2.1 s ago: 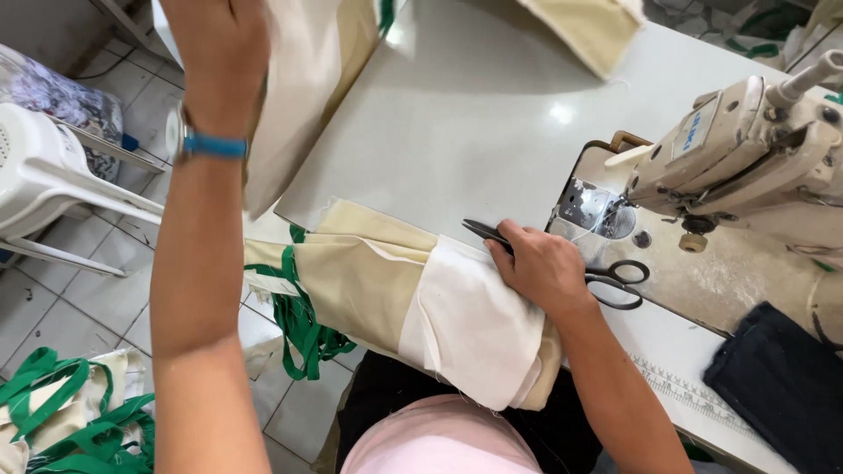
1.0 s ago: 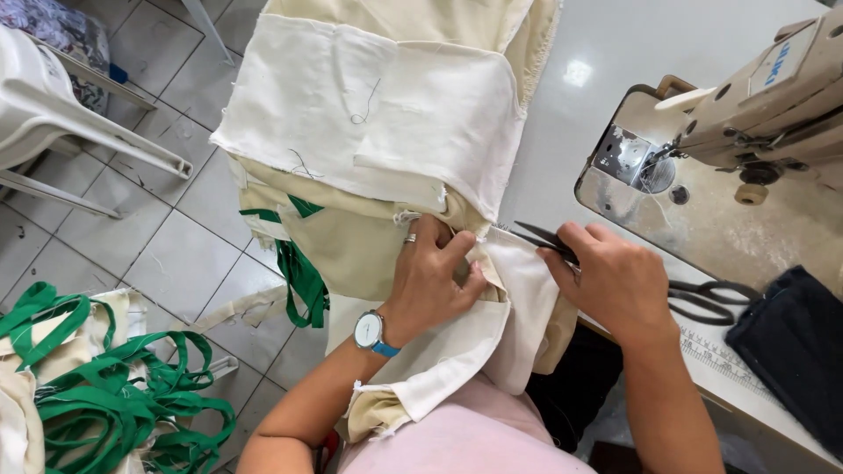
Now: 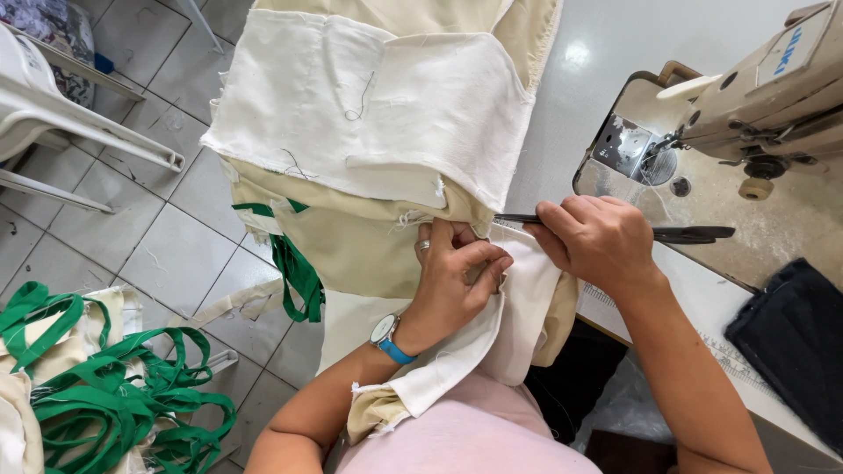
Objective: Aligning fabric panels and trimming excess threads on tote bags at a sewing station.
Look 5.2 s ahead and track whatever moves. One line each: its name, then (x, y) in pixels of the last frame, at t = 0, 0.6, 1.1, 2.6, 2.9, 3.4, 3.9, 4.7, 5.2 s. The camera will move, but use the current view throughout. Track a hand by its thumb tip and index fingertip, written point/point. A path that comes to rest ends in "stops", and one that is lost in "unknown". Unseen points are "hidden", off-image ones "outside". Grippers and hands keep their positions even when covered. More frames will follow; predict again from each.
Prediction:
black scissors: (616, 228) (632, 290) (600, 308) (528, 266) (544, 278) (564, 286) (561, 285) (581, 284) (586, 288)
cream and white tote bag bundle: (382, 92) (382, 92) (382, 92) (382, 92) (383, 85) (91, 76) (239, 140) (239, 140) hidden
cream and white tote bag with green handles: (395, 290) (393, 291) (383, 299) (383, 310) (383, 310) (383, 310) (417, 285) (225, 198) (261, 152)
left hand: (509, 263)/(503, 262) (504, 262)/(498, 266) (474, 255)/(464, 237) (211, 181)/(243, 177) (291, 127)/(300, 131) (110, 87)/(139, 85) (240, 121)/(258, 125) (115, 173)/(74, 166) (263, 51)/(237, 48)
right hand: (537, 223)/(548, 218) (541, 285)/(557, 286) (522, 308)/(517, 266) (445, 271)/(466, 239) (454, 282)/(475, 240) (476, 284)/(501, 241) (477, 285)/(499, 240) (510, 275)/(539, 247) (505, 275)/(529, 235)

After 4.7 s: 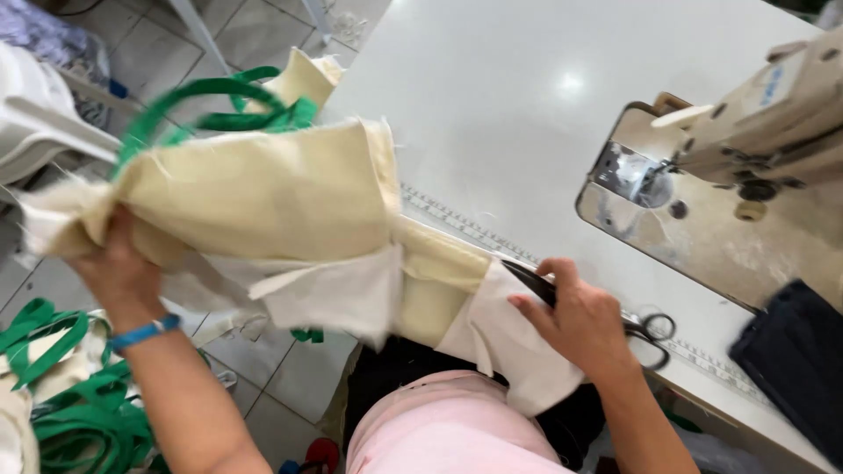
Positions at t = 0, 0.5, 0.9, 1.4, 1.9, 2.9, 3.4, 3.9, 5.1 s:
black scissors: (586, 309) (591, 313) (597, 297) (591, 304) (595, 313) (605, 312) outside outside (841, 331)
cream and white tote bag with green handles: (237, 224) (270, 178) (280, 170) (280, 170) (280, 170) (280, 170) (280, 170) (280, 170) hidden
cream and white tote bag with green handles: (474, 309) (474, 309) (474, 309) (474, 309) (472, 308) (476, 309) (372, 203) (521, 102) (419, 144)
left hand: (133, 200)/(94, 193) (277, 84)/(252, 81) (336, 169)/(325, 161) (479, 244)/(512, 236) (494, 251)/(493, 250) (508, 297)/(506, 253) (334, 202)/(336, 194) (424, 133)/(464, 118) (482, 191)/(486, 173)
right hand: (515, 300)/(544, 273) (511, 300)/(534, 261) (511, 295)/(538, 257) (549, 277)/(542, 268) (536, 286)/(547, 279) (552, 276)/(559, 283) outside (789, 295)/(811, 281) (670, 281)/(631, 252)

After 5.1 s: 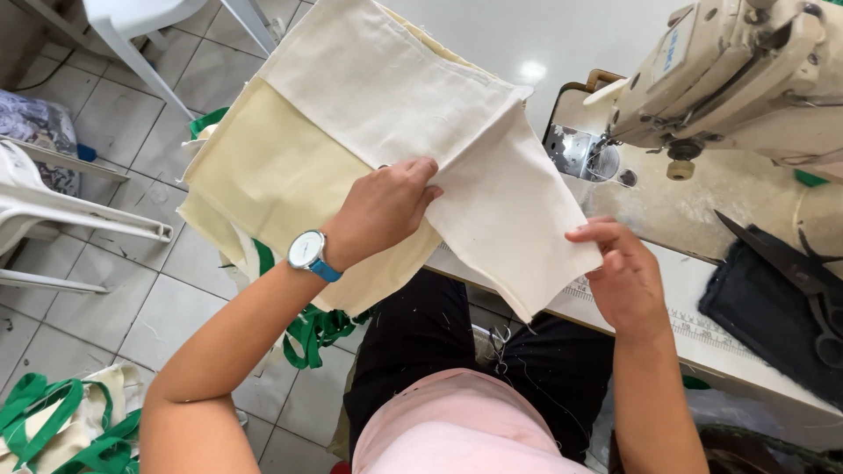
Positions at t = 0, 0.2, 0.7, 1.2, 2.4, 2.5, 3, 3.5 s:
cream and white tote bag with green handles: (362, 158) (356, 156) (352, 148) (349, 151) (355, 151) (355, 153) (349, 168) (343, 169)
left hand: (431, 193)/(432, 175) (439, 202)/(451, 179) (420, 146)/(423, 139) (408, 191)/(416, 170) (429, 238)/(436, 243) (441, 259)/(448, 266) (481, 284)/(441, 263) (438, 264)/(436, 264)
right hand: (617, 248)/(580, 226) (600, 232)/(582, 193) (646, 163)/(634, 150) (516, 163)/(504, 131) (504, 169)/(513, 150) (509, 177)/(513, 163) (519, 201)/(518, 194) (526, 184)/(524, 181)

